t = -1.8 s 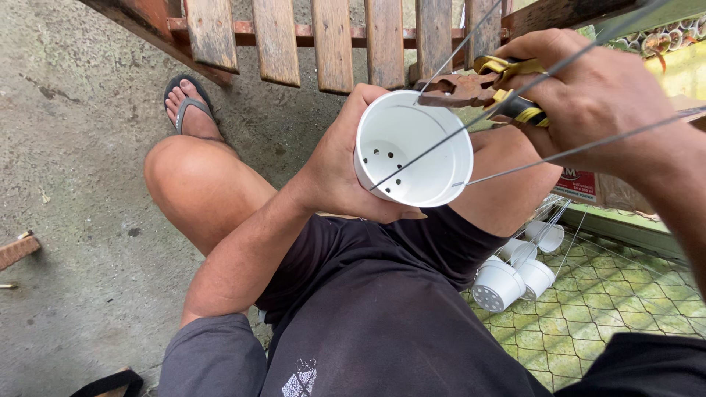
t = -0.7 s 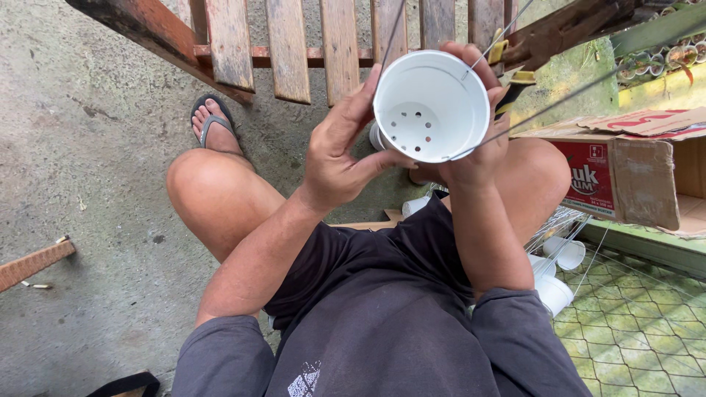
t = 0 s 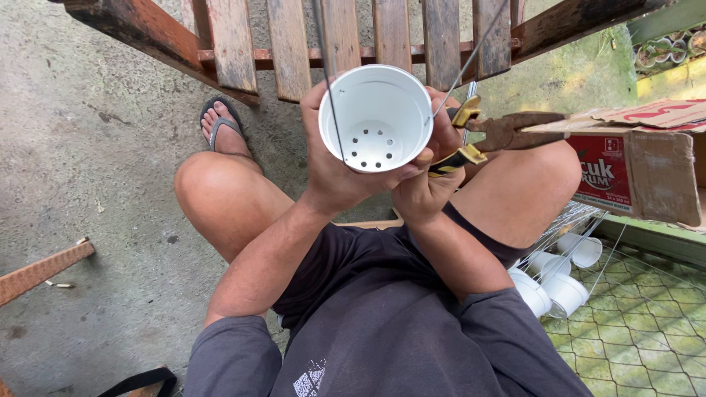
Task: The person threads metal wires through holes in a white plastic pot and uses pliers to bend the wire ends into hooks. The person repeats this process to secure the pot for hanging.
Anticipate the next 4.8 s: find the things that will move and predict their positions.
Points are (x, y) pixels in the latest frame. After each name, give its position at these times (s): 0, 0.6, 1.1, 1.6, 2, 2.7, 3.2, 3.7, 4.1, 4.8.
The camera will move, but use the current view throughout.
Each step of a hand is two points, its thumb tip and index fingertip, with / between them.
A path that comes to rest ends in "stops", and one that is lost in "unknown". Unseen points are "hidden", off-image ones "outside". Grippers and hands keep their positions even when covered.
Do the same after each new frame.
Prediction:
white plastic pot with hanging wires: (375, 119) (384, 129) (389, 128) (393, 125) (410, 151) (417, 174) (414, 168) (413, 152) (403, 147) (400, 153)
rusty pliers with yellow and black handles: (483, 135) (488, 175) (491, 179) (519, 132) (520, 32) (548, 70) (520, 41) (509, 82) (469, 97) (460, 105)
left hand: (419, 174)/(350, 86) (417, 199)/(356, 86) (417, 194)/(367, 94) (415, 189)/(372, 89) (433, 190)/(395, 105) (435, 196)/(422, 135) (435, 211)/(409, 122) (429, 207)/(410, 108) (415, 210)/(390, 113) (413, 217)/(383, 117)
right hand: (418, 158)/(437, 105) (408, 177)/(442, 124) (414, 171)/(448, 128) (474, 142)/(462, 115) (472, 118)/(462, 86) (483, 143)/(472, 126) (472, 115)/(468, 100) (549, 89)/(533, 84) (520, 105)/(515, 92) (504, 111)/(502, 85)

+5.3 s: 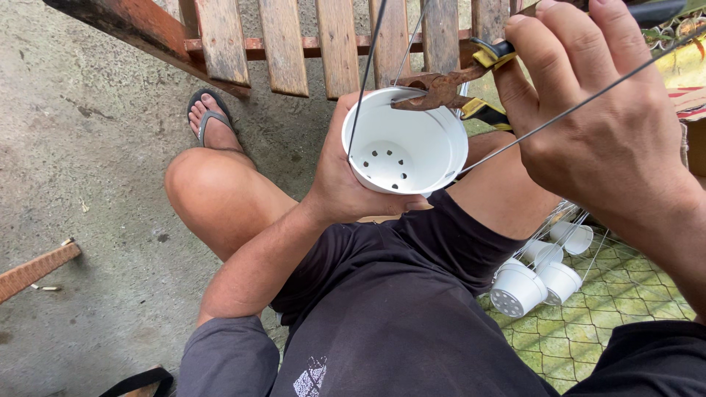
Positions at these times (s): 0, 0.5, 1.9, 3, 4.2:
rusty pliers with yellow and black handles: (469, 88) (470, 91) (472, 94) (479, 94) (482, 102)
left hand: (422, 209)/(386, 103) (419, 207)/(385, 108) (416, 211)/(392, 112) (418, 212)/(394, 111) (419, 217)/(399, 118)
right hand: (518, 88)/(518, 52) (519, 92)/(513, 60) (519, 100)/(522, 75) (526, 97)/(536, 84) (522, 116)/(534, 104)

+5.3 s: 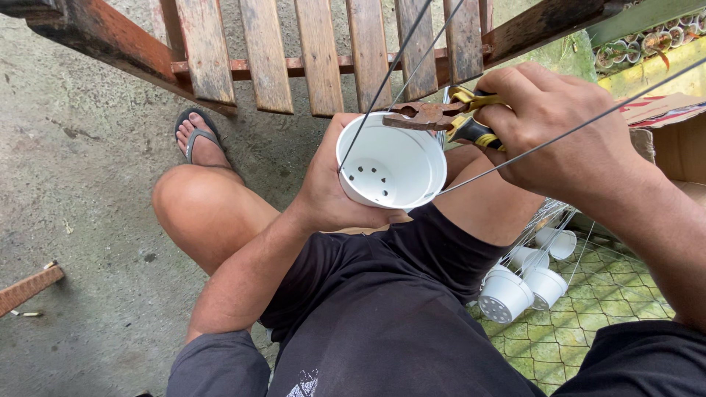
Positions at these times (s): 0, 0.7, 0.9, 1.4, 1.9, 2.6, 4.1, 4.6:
white plastic pot with hanging wires: (390, 160) (391, 159) (389, 161) (388, 162) (393, 161) (392, 166) (363, 105) (372, 90)
rusty pliers with yellow and black handles: (455, 114) (449, 109) (451, 109) (448, 107) (451, 102) (449, 108) (443, 4) outside
left hand: (401, 221)/(379, 126) (405, 219)/(374, 121) (405, 220)/(374, 122) (403, 221)/(374, 122) (404, 223)/(375, 121) (406, 224)/(373, 129) (399, 162)/(329, 67) (396, 135)/(341, 50)
right hand: (483, 133)/(493, 116) (483, 122)/(494, 108) (486, 126)/(499, 112) (497, 114)/(494, 107) (491, 91)/(498, 77) (498, 107)/(506, 103) (413, 8)/(435, 7) outside

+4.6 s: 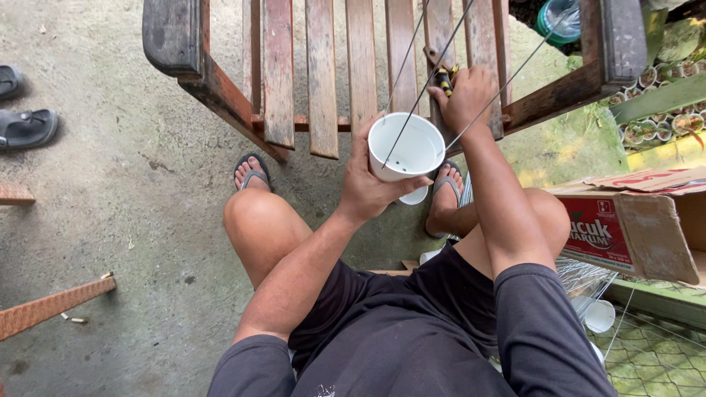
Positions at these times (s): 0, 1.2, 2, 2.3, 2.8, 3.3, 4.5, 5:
white plastic pot with hanging wires: (406, 147) (419, 209) (413, 165) (417, 159) (378, 214) (371, 243) (391, 249) (422, 236)
rusty pliers with yellow and black handles: (442, 73) (458, 98) stops
left hand: (424, 183)/(383, 116) (413, 252)/(412, 174) (436, 203)/(380, 148) (425, 205)/(378, 157) (378, 145)/(362, 40) (378, 66)/(378, 75) (415, 144)/(441, 150) unknown
right hand: (415, 74)/(450, 63) (433, 159)/(421, 156) (447, 209)/(463, 140) (398, 199)/(453, 126) (366, 243)/(382, 175) (351, 253)/(367, 176) (381, 199)/(374, 200) (382, 202)/(378, 202)

